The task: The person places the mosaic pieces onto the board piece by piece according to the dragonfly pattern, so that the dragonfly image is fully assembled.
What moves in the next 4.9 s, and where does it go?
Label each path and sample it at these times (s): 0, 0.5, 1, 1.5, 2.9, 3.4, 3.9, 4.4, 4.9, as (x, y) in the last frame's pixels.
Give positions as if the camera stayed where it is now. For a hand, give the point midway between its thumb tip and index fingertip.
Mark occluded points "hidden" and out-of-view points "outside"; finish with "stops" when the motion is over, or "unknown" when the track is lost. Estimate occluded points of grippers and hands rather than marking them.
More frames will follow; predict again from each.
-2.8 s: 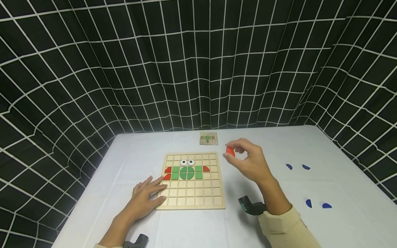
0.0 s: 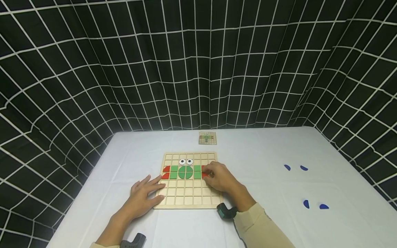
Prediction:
right hand: (207, 175) (207, 174) (216, 162) (243, 151) (291, 156) (289, 165) (293, 168) (291, 166) (288, 169)

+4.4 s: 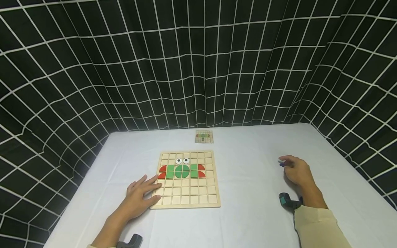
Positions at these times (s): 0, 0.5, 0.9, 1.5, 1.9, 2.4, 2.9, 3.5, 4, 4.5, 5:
blue semicircle mosaic piece: (282, 165) (281, 165) (279, 165) (279, 165) (280, 165) (278, 156) (267, 150) (242, 149) (214, 154) (189, 162) (177, 171)
right hand: (288, 163) (284, 166) (283, 167) (282, 166) (284, 167) (282, 157) (272, 151) (246, 151) (218, 156) (193, 164) (180, 174)

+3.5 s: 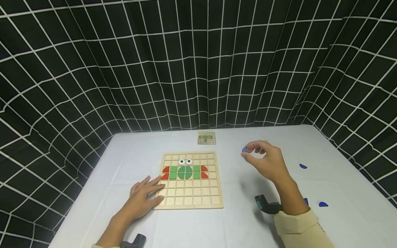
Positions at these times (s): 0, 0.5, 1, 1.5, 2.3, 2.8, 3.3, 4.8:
blue semicircle mosaic piece: (245, 149) (217, 154) (193, 162) (180, 171) (181, 181) stops
right hand: (249, 151) (221, 156) (196, 165) (184, 174) (184, 183) (184, 184) (185, 184) (260, 144)

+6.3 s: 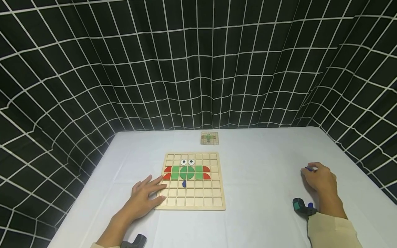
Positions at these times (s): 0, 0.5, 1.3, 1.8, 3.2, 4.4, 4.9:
blue semicircle mosaic piece: (310, 169) (306, 170) (304, 168) (295, 159) (225, 161) (190, 173) (189, 182)
right hand: (312, 168) (306, 170) (304, 169) (296, 158) (226, 161) (191, 175) (190, 182)

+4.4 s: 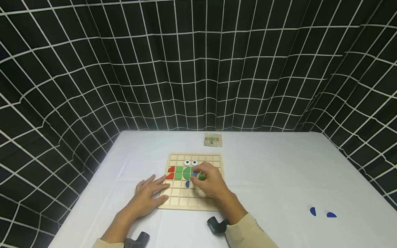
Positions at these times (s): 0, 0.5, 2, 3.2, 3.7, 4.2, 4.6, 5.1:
blue semicircle mosaic piece: (195, 174) (193, 182) stops
right hand: (195, 175) (194, 183) (195, 179) (272, 169) (305, 180) (321, 198) (316, 210) (316, 210)

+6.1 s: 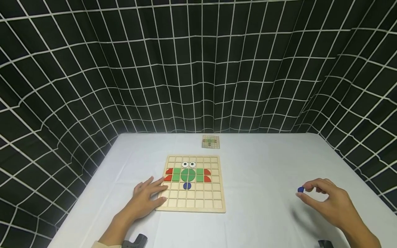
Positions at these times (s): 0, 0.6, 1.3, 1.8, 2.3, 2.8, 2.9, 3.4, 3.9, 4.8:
blue semicircle mosaic piece: (301, 189) (264, 179) (220, 175) (194, 176) (183, 184) (184, 192) stops
right hand: (304, 193) (269, 183) (224, 178) (197, 179) (186, 185) (186, 194) (186, 195) (187, 194) (205, 177) (284, 172)

